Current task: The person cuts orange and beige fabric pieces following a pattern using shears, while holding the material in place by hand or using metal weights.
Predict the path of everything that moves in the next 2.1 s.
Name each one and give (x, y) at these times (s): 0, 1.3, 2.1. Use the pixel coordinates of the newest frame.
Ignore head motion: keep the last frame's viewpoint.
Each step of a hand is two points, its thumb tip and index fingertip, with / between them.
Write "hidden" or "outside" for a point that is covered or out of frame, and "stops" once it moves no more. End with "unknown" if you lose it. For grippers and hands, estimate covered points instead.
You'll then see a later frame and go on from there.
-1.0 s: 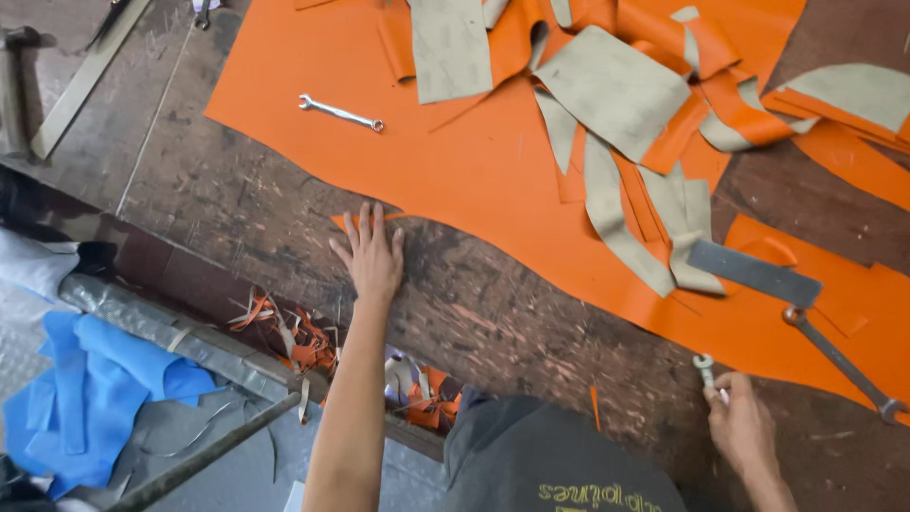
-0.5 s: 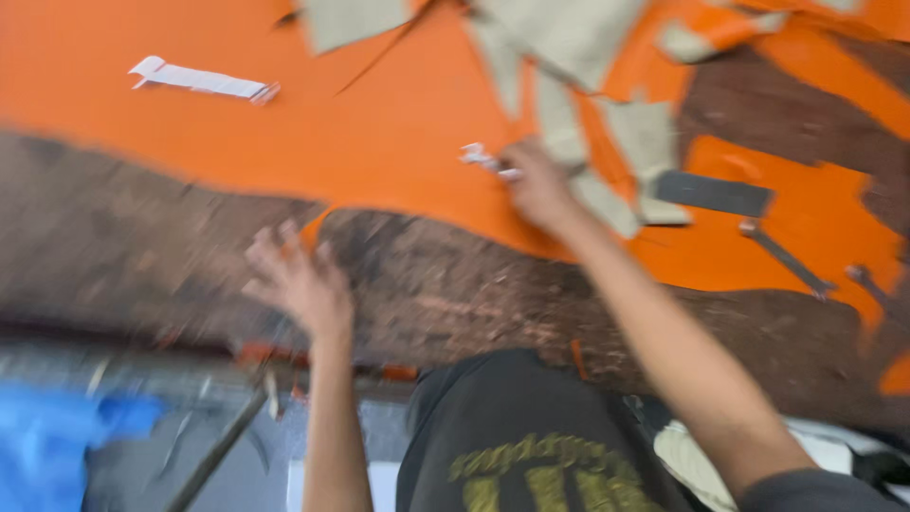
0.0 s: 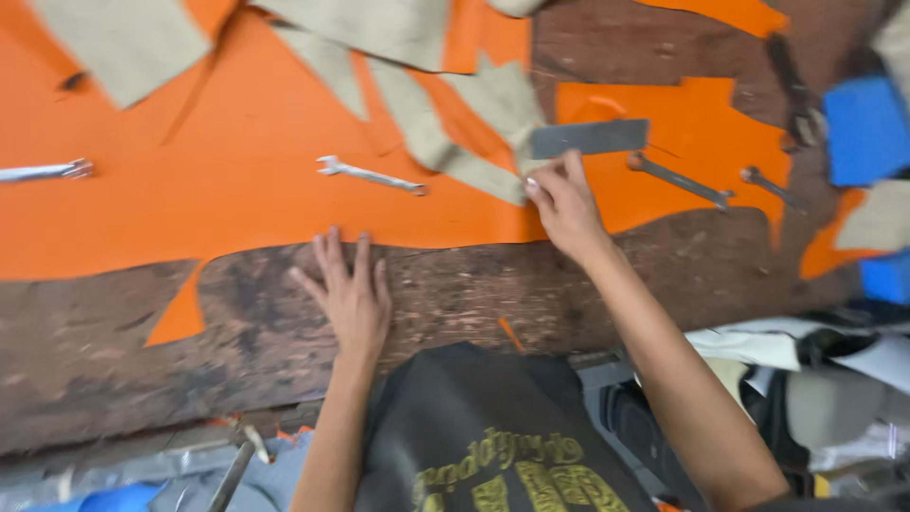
black shears: (793, 91) outside (897, 256)
white marking pen: (533, 185) (783, 146) (783, 146)
left hand: (375, 261)/(357, 230) (778, 245)/(783, 203) (790, 289)/(801, 258)
right hand: (526, 186)/(525, 180) (834, 161)/(829, 151) outside/(875, 276)

